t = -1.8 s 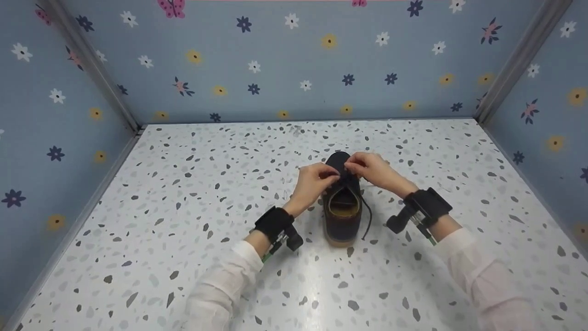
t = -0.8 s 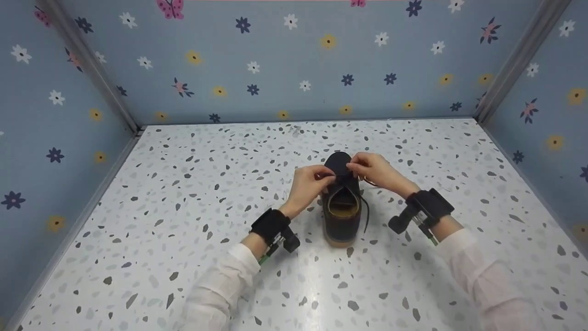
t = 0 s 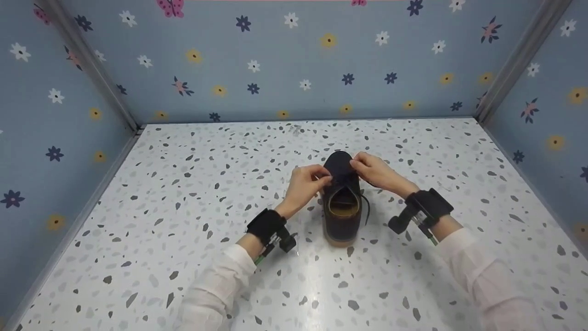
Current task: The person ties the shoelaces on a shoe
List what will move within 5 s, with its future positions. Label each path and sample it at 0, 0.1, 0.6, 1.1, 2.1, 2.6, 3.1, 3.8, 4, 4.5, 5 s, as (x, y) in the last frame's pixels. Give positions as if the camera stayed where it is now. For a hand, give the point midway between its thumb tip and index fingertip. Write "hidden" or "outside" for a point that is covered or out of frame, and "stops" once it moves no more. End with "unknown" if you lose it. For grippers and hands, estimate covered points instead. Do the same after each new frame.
left hand: (324, 173) (322, 174) (318, 175) (320, 175) (311, 180) (305, 183) (316, 175) (316, 185) (315, 189) (312, 194) (310, 195)

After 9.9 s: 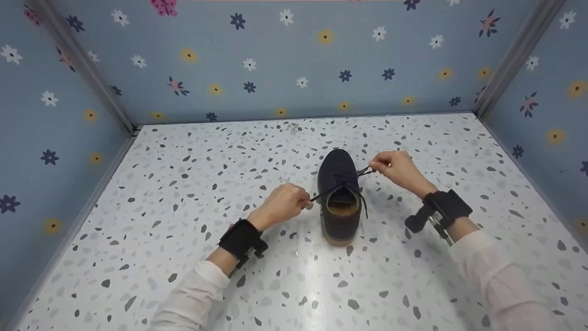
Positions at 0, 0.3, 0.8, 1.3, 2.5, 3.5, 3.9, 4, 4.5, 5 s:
left hand: (303, 201) (304, 199) (308, 196) (310, 187) (334, 175) (322, 175) (320, 174) (320, 175) (320, 176) (324, 174)
right hand: (364, 162) (363, 164) (359, 165) (360, 155) (361, 167) (336, 175) (334, 173) (333, 175) (341, 175) (349, 177)

